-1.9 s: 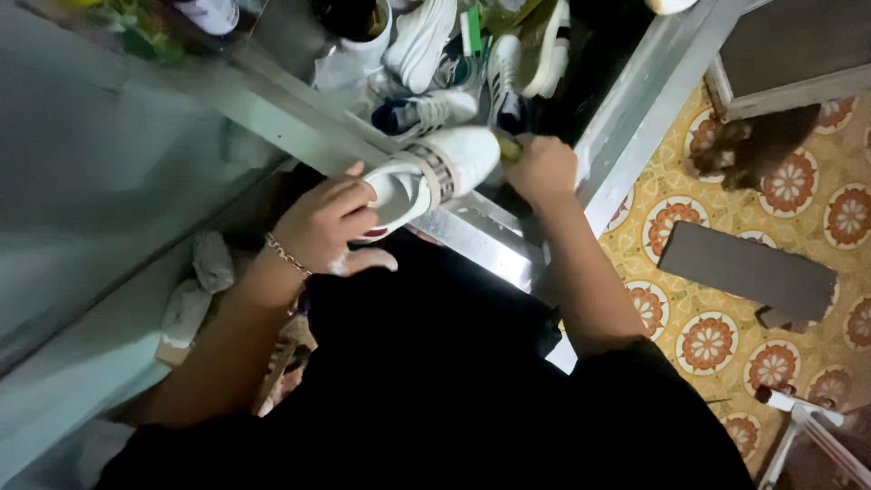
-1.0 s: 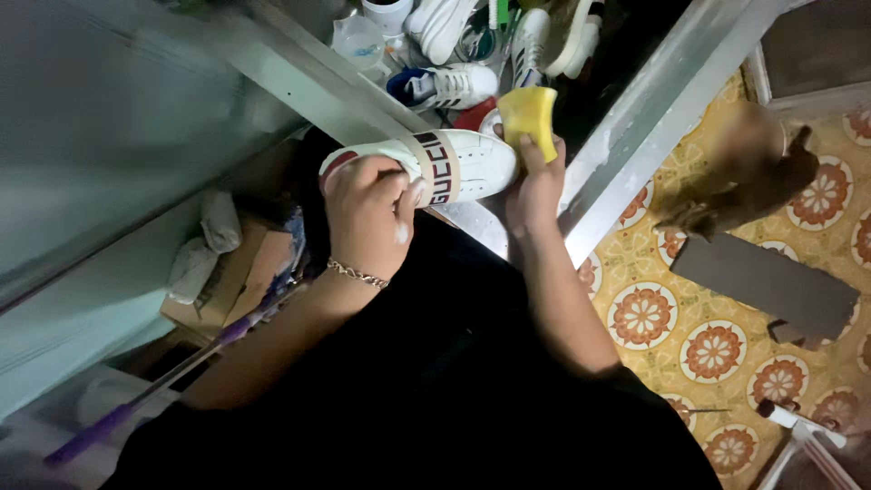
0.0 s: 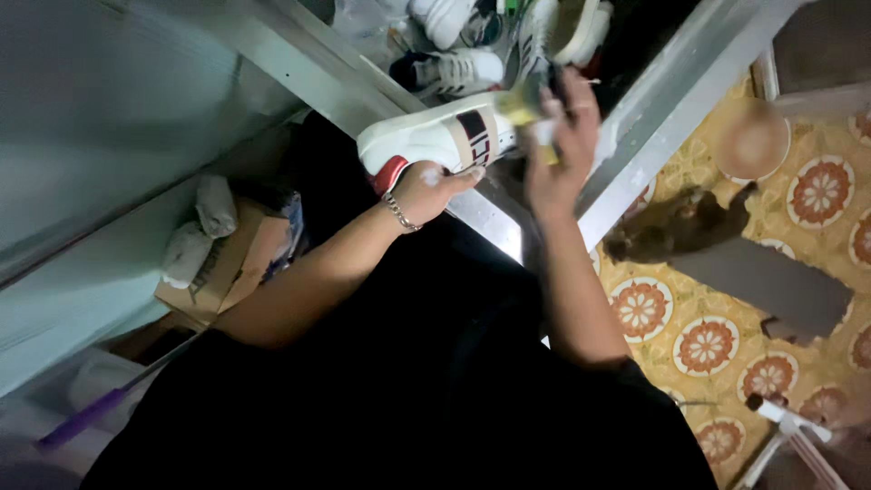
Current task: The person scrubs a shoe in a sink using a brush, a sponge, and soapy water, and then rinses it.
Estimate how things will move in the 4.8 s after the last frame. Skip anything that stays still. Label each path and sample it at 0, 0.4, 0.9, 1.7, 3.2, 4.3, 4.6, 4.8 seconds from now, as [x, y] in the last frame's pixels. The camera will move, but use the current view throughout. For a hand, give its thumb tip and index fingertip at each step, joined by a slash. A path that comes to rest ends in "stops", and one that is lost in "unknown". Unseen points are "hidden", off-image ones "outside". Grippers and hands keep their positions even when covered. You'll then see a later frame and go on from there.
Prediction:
white Gucci sneaker: [449, 139] [466, 131] [475, 124] [479, 126] [479, 124] [492, 123] stops
yellow sponge with green pad: [525, 112] [517, 105] [522, 113] [540, 111] [534, 112] [535, 130] [545, 120] [505, 138]
left hand: [479, 172]/[486, 167] [504, 171]/[471, 183] [494, 172]/[490, 171] [507, 170]/[468, 177] [500, 171]/[494, 169] [495, 191]/[480, 172] [476, 145]/[477, 146] [454, 99]/[507, 91]
right hand: [548, 116]/[557, 86] [521, 138]/[521, 122] [518, 141]/[523, 128] [537, 127]/[529, 119] [531, 138]/[524, 119] [528, 154]/[528, 133] [536, 158]/[536, 134] [519, 180]/[505, 150]

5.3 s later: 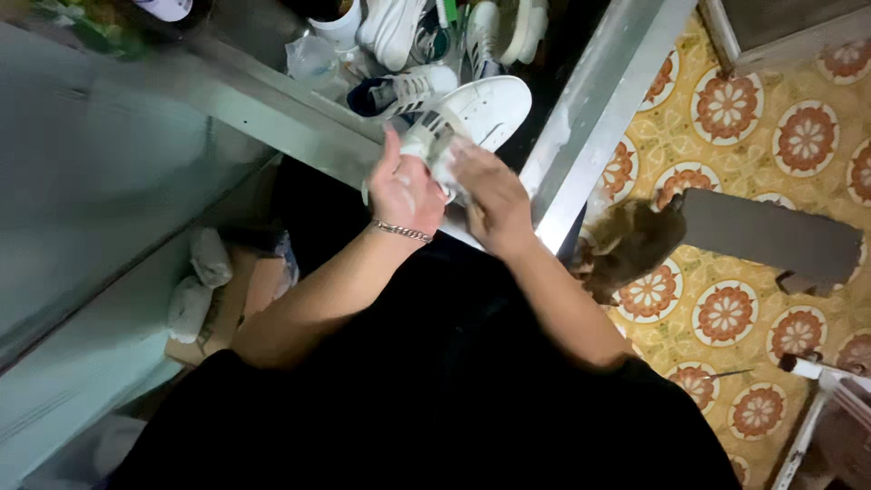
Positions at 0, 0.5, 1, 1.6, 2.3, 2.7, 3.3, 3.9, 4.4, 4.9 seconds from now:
yellow sponge with green pad: [448, 158] [465, 152] [479, 140] [451, 168] [523, 149] [524, 154] [518, 151] [473, 123] [464, 125] [478, 126]
left hand: [382, 125]/[444, 111] [384, 132]/[433, 123] [390, 132]/[435, 126] [398, 124]/[442, 120] [452, 163]/[449, 144] [454, 161]/[451, 142] [447, 173]/[435, 169] [439, 175]/[413, 177] [443, 181]/[430, 175] [457, 171]/[450, 164]
right hand: [481, 187]/[467, 161] [488, 182]/[478, 159] [487, 167]/[477, 148] [485, 194]/[471, 169] [540, 144]/[546, 131] [525, 153]/[537, 129] [504, 145]/[570, 105] [458, 153]/[457, 153] [467, 161]/[473, 154] [470, 164]/[474, 153]

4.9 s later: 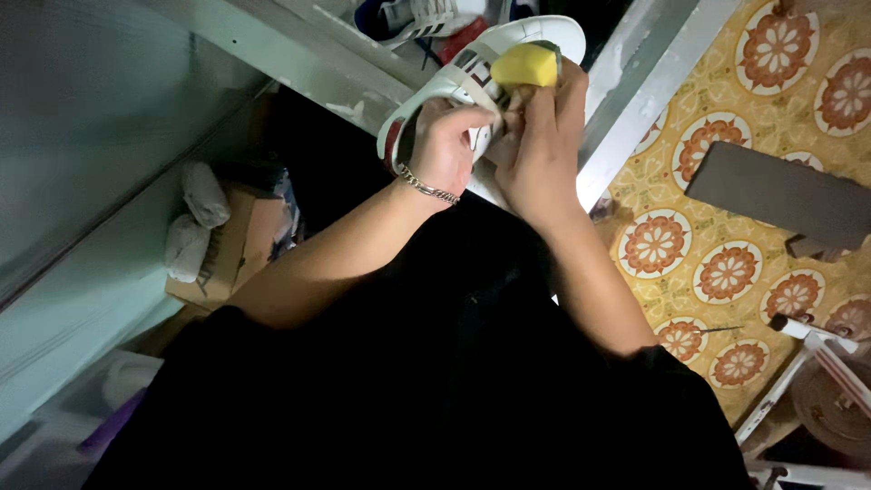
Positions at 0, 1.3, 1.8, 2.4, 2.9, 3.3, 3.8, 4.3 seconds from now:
yellow sponge with green pad: [527, 65] [535, 81] [559, 93] [555, 105] [553, 106] [550, 111] [548, 113] [545, 121]
left hand: [491, 119]/[483, 110] [485, 92]/[487, 91] [495, 116]/[491, 114] [492, 116]/[495, 89] [485, 126]/[477, 117] [487, 129]/[489, 112] stops
right hand: [512, 114]/[519, 100] [511, 116]/[505, 121] [538, 113]/[552, 90] [536, 121]/[621, 77] [534, 125]/[608, 82] [531, 125]/[581, 85] [532, 125]/[559, 103] [530, 133]/[557, 106]

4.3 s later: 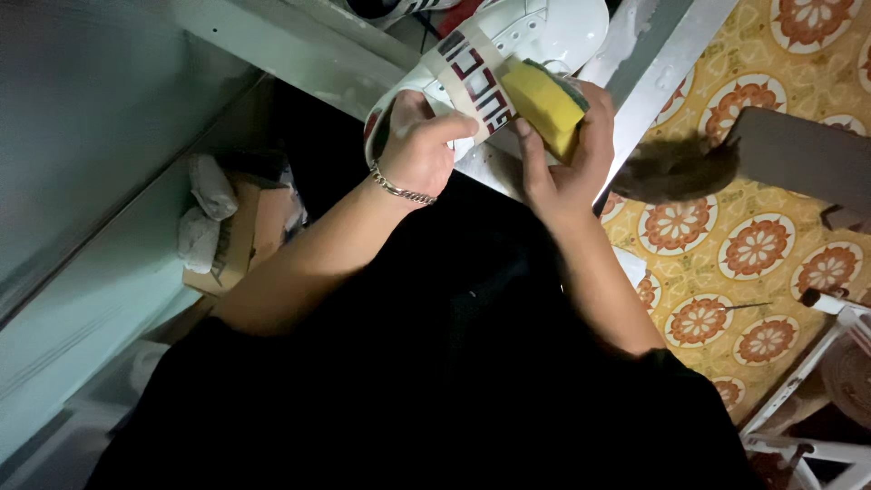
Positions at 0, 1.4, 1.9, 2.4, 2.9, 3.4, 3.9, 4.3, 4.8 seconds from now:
white Gucci sneaker: [475, 79] [476, 74] [481, 62] [473, 62] [480, 66] [478, 60] [490, 79] [485, 79] [482, 82]
yellow sponge with green pad: [544, 106] [523, 79] [485, 111] [505, 96] [547, 65] [474, 108] [587, 28] [556, 51] [566, 46]
left hand: [481, 118]/[481, 92] [456, 74]/[451, 86] [424, 50]/[431, 34] [426, 50]/[476, 26] [437, 39]/[447, 20] [436, 42]/[457, 21] [453, 53]/[494, 30] [454, 60]/[491, 37] [448, 53]/[483, 32]
right hand: [528, 120]/[557, 88] [534, 106]/[565, 63] [490, 150]/[484, 116] [540, 110]/[540, 90] [534, 127]/[530, 103] [509, 126]/[504, 85] [568, 74]/[570, 61] [585, 62]/[579, 32] [560, 84]/[560, 48]

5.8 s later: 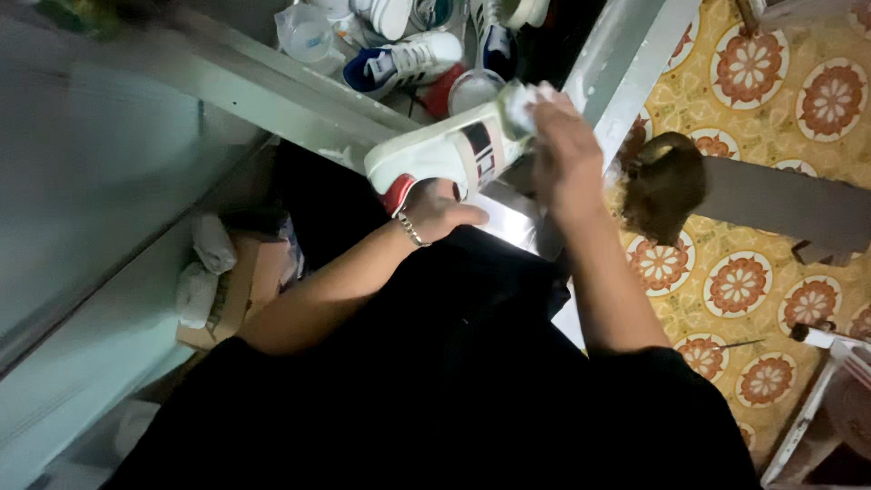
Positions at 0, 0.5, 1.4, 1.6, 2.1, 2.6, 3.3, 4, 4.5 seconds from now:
white Gucci sneaker: [459, 150] [452, 146] [448, 109] [447, 118] [422, 112] [419, 110] [433, 109] stops
yellow sponge with green pad: [520, 109] [486, 136] [459, 154] [482, 126] [434, 156] [446, 133] [425, 158] [470, 104] [465, 124]
left hand: [499, 215]/[473, 207] [491, 198]/[472, 206] [379, 124]/[423, 111] [376, 131]/[428, 123] [338, 98]/[414, 89] [346, 75]/[417, 70] [343, 87]/[435, 86] [350, 93]/[437, 86] [345, 101]/[430, 91]
right hand: [528, 136]/[513, 123] [491, 154]/[480, 136] [488, 183]/[476, 168] [497, 152]/[498, 125] [453, 196]/[432, 180] [485, 152]/[466, 151] [454, 187]/[444, 186] [486, 150]/[464, 133] [472, 167]/[457, 152]

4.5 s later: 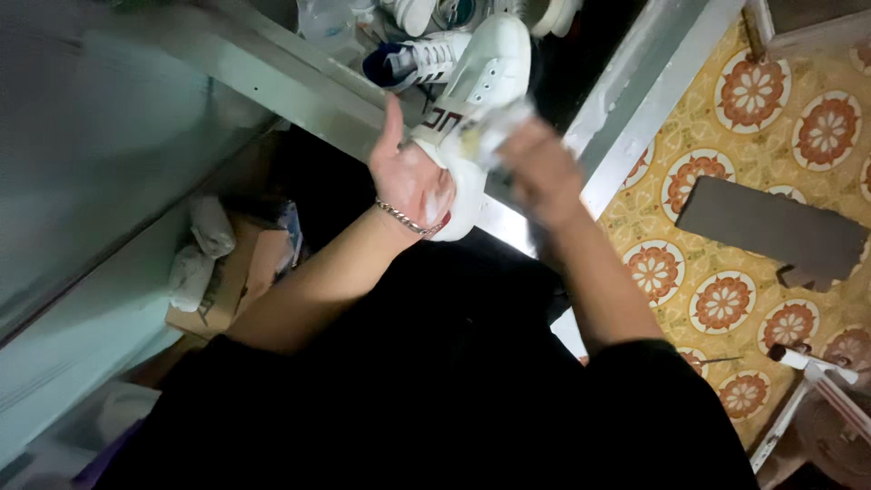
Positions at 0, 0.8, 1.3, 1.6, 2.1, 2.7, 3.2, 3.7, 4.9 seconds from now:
white Gucci sneaker: [464, 122] [467, 124] [459, 124] [454, 123] [389, 81] [394, 77] [429, 103] [426, 89] [481, 115]
yellow sponge with green pad: [494, 133] [483, 150] [571, 87] [580, 59] outside outside [445, 14] [461, 9] [461, 9]
green scrub brush: hidden hidden hidden hidden hidden hidden outside hidden [504, 132]
left hand: [381, 102]/[463, 97] [387, 98]/[466, 91] [444, 137]/[457, 127] [448, 161]/[455, 127] [384, 95]/[394, 81] [408, 144]/[432, 124] [424, 159]/[435, 137] [412, 156]/[406, 151] [496, 172]/[495, 141]
right hand: [496, 176]/[482, 160] [494, 181]/[486, 181] [587, 84]/[633, 52] [594, 55]/[622, 38] outside outside outside [482, 75]/[523, 44] [542, 102]/[539, 125]

